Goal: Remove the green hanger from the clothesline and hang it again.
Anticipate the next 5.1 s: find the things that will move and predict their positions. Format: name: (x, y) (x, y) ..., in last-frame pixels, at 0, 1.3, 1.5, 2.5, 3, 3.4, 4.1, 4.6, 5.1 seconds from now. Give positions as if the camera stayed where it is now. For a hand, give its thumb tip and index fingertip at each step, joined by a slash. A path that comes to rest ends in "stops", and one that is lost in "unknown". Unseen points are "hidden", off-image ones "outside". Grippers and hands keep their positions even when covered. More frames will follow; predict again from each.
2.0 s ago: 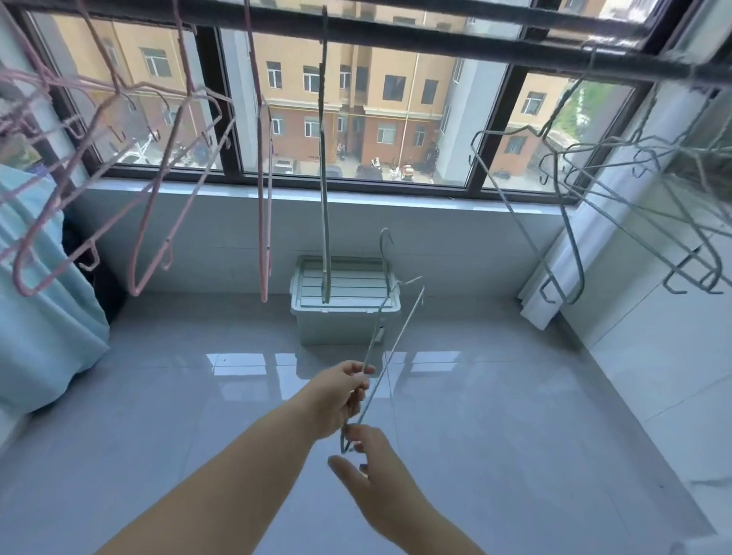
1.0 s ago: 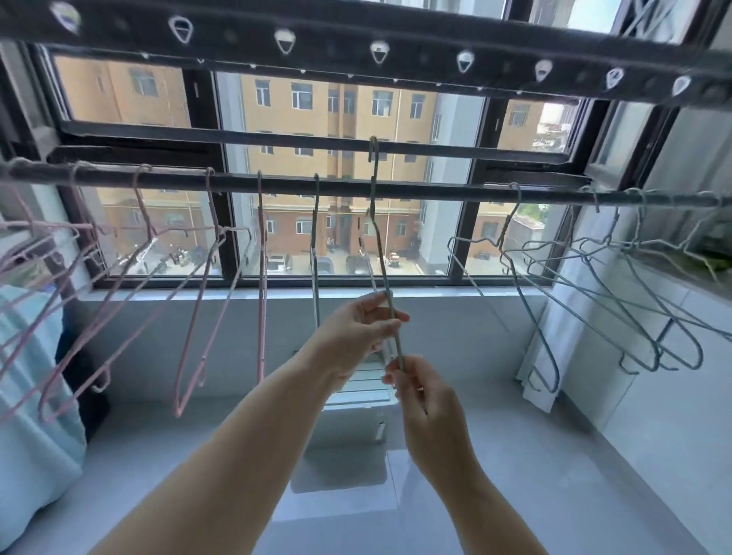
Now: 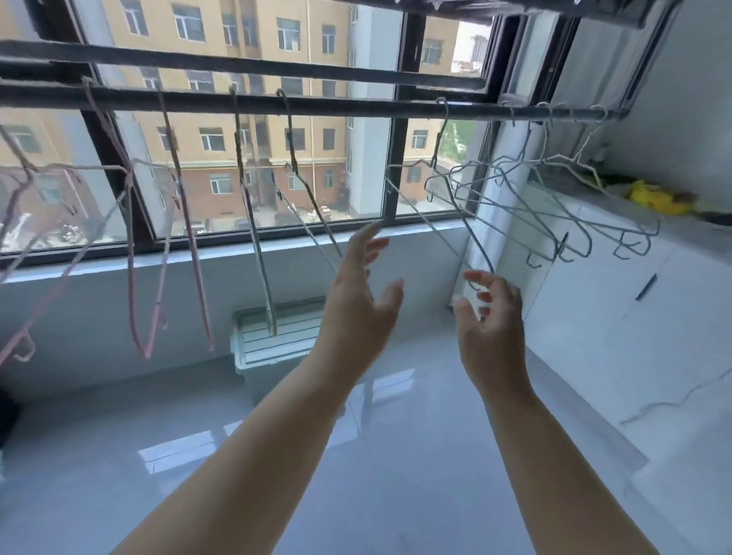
green wire hanger: (448, 217) (437, 190) (407, 198) (368, 229) stops
green wire hanger: (503, 206) (503, 206) (503, 206) (503, 206) (513, 199) (476, 199) (456, 310) (428, 288) (430, 277)
left hand: (401, 279)/(384, 225) (447, 245)/(464, 237) (418, 251)/(433, 242) (492, 255)/(475, 216) (521, 254)/(514, 224) (489, 250)/(470, 224) (431, 290)/(435, 293) (435, 288)/(450, 280) (445, 250)/(444, 235)
right hand: (459, 295)/(459, 273) (445, 282)/(438, 266) (417, 289)/(407, 276) (546, 241)/(552, 218) (568, 217)/(549, 216) (535, 191)/(517, 197) (567, 278)/(567, 285) (485, 370)/(476, 341) (471, 361)/(469, 349)

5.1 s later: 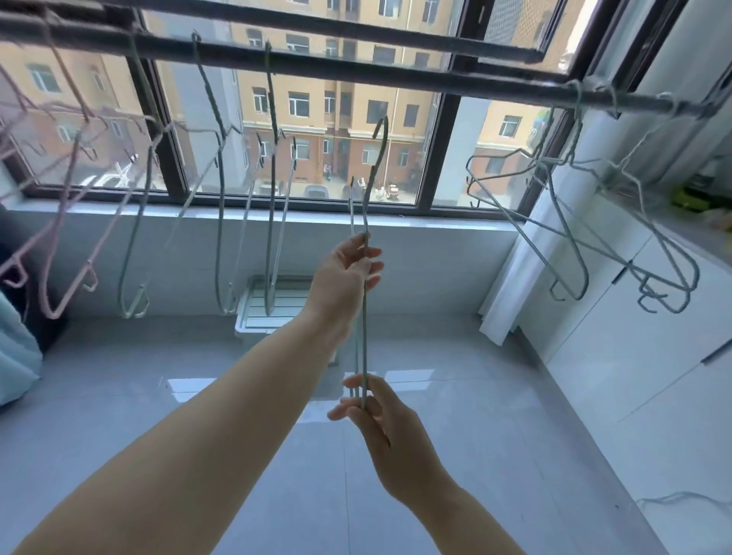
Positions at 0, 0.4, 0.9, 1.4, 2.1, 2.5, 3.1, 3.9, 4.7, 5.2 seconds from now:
green wire hanger: (361, 286) (332, 183) (325, 203) (330, 219) stops
green wire hanger: (538, 217) (538, 217) (538, 217) (538, 217) (508, 186) (418, 300) (415, 335) (419, 257) (394, 205) (379, 223)
left hand: (366, 258)/(375, 238) (352, 227)/(341, 182) (335, 240)/(342, 209) (489, 243)/(477, 185) (483, 257)/(470, 227) (365, 284)/(342, 252) (359, 320)/(370, 333) (416, 266)/(430, 254) (404, 216)/(406, 191) (402, 226)/(382, 194)
right hand: (350, 404)/(341, 390) (328, 285)/(312, 267) (310, 286)/(296, 263) (566, 271)/(591, 243) (545, 213)/(536, 208) (544, 274)/(531, 277) (544, 314)/(539, 310) (399, 362)/(397, 328) (405, 297)/(397, 262) (439, 298)/(444, 258)

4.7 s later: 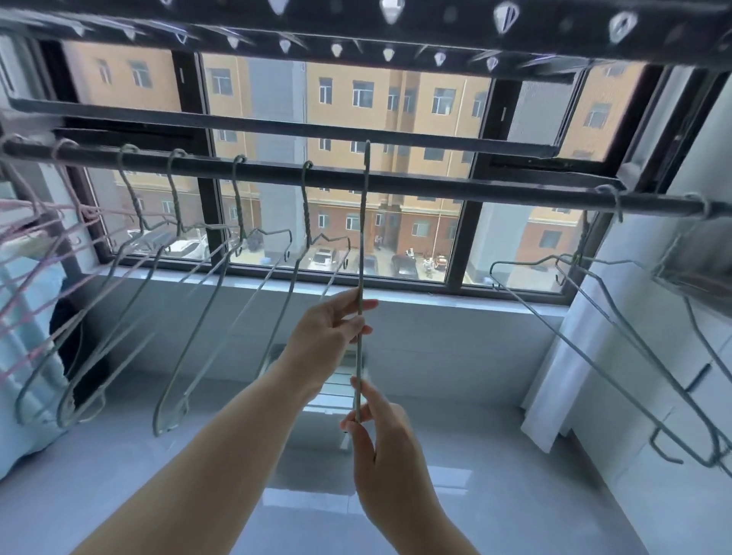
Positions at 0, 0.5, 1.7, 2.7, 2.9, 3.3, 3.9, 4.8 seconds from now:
green wire hanger: (361, 303) (351, 319) stops
green wire hanger: (606, 343) (606, 343) (617, 333) (449, 445) (429, 483) (448, 490) (472, 406) (440, 312)
left hand: (361, 319)/(368, 291) (360, 329)/(346, 291) (612, 354)/(611, 326) (383, 476)/(363, 435) (343, 472)/(330, 437) (362, 490)/(369, 508) (438, 461)/(459, 453) (443, 322)/(442, 291)
right hand: (348, 417)/(342, 374) (384, 426)/(397, 374) (657, 388)/(629, 354) (578, 453)/(544, 454) (596, 487)/(556, 492) (595, 518)/(606, 521) outside/(406, 548) (440, 412)/(422, 407)

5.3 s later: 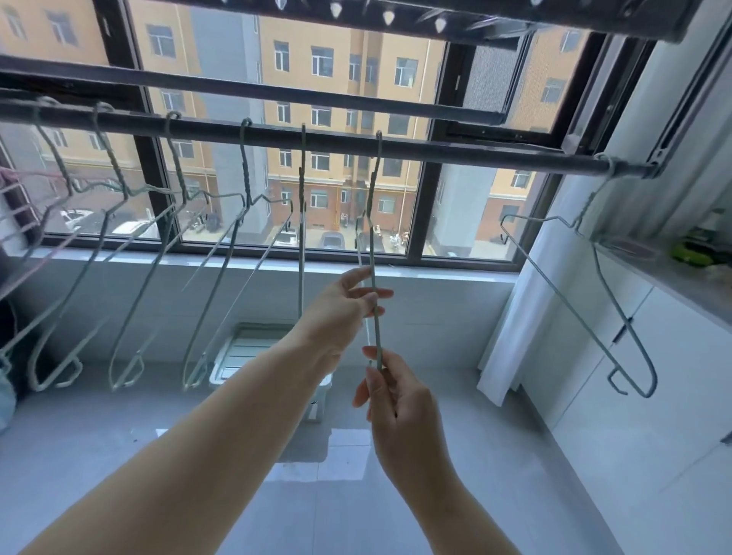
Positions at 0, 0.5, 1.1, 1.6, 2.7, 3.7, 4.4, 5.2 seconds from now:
green wire hanger: (371, 286) (383, 286) (383, 286) (383, 286) (383, 286) (487, 277) (570, 286) (557, 293)
green wire hanger: (589, 292) (589, 292) (589, 292) (580, 287) (607, 299) stops
left hand: (373, 294)/(377, 268) (454, 309)/(444, 234) (613, 378)/(611, 326) (557, 368)/(577, 319) (379, 305)/(364, 266) (513, 324)/(522, 300) (617, 348)/(604, 317) (610, 358)/(593, 321)
right hand: (367, 369)/(355, 355) (458, 381)/(463, 349) (651, 375)/(651, 351) (604, 352)/(592, 340) (419, 381)/(421, 344) (504, 359)/(497, 335) (600, 372)/(589, 346) (592, 372)/(582, 351)

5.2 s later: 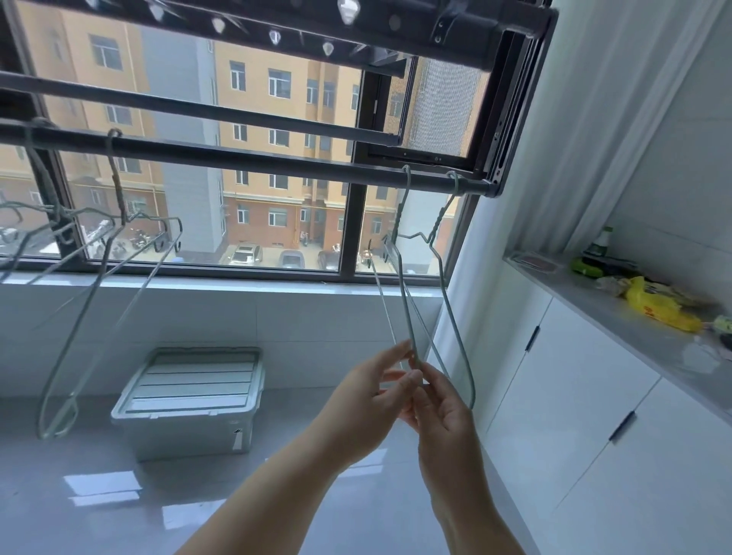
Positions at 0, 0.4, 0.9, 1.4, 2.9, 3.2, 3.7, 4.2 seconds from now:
green wire hanger: (34, 275) (34, 275) (34, 275) (34, 275) (34, 275) (34, 275) (34, 275) (7, 291)
green wire hanger: (103, 309) (103, 309) (103, 309) (130, 301) (322, 300) (325, 301) (296, 307) (296, 307)
left hand: (419, 365)/(415, 329) (264, 345)/(271, 305) (68, 420)/(59, 361) (108, 411)/(117, 397) (328, 409)/(337, 400) (327, 410)/(342, 401) outside outside
right hand: (410, 380)/(397, 360) (377, 404)/(413, 369) (75, 397)/(103, 353) (106, 367)/(90, 341) (328, 358)/(320, 333) (334, 361)/(326, 337) (40, 373)/(61, 331) outside

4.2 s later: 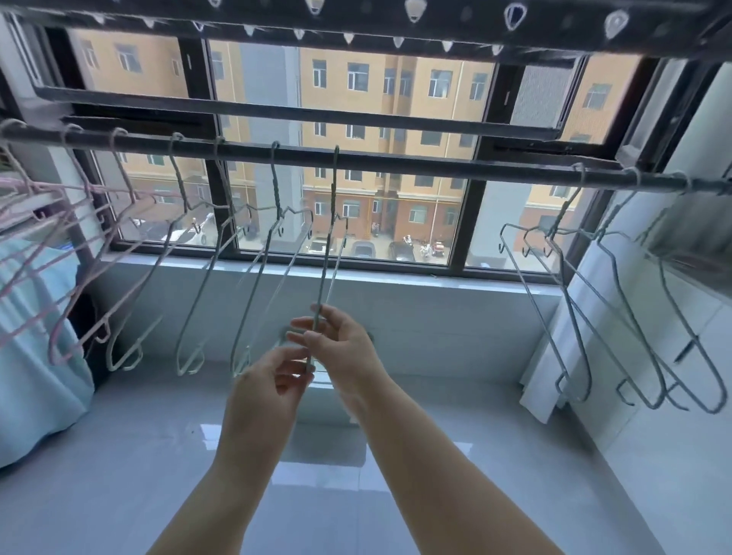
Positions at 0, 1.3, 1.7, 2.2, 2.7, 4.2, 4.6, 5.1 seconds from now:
green wire hanger: (269, 280) (269, 280) (269, 280) (269, 280) (287, 272) (427, 281) (437, 283) (472, 285)
green wire hanger: (327, 280) (488, 302) (483, 295) (483, 295) (483, 295) (483, 295) (501, 292) (519, 288)
left hand: (310, 372)/(316, 355) (496, 403)/(501, 382) (370, 355)/(372, 312) (244, 361)/(232, 321) (270, 354)/(285, 353) (437, 380)/(445, 383) (452, 379)/(458, 387) (477, 375)/(485, 379)
right hand: (300, 335)/(304, 312) (490, 347)/(479, 328) (474, 340)/(489, 309) (262, 335)/(276, 312) (268, 337)/(264, 313) (504, 306)/(527, 279) (515, 314)/(496, 302) (529, 311)/(515, 320)

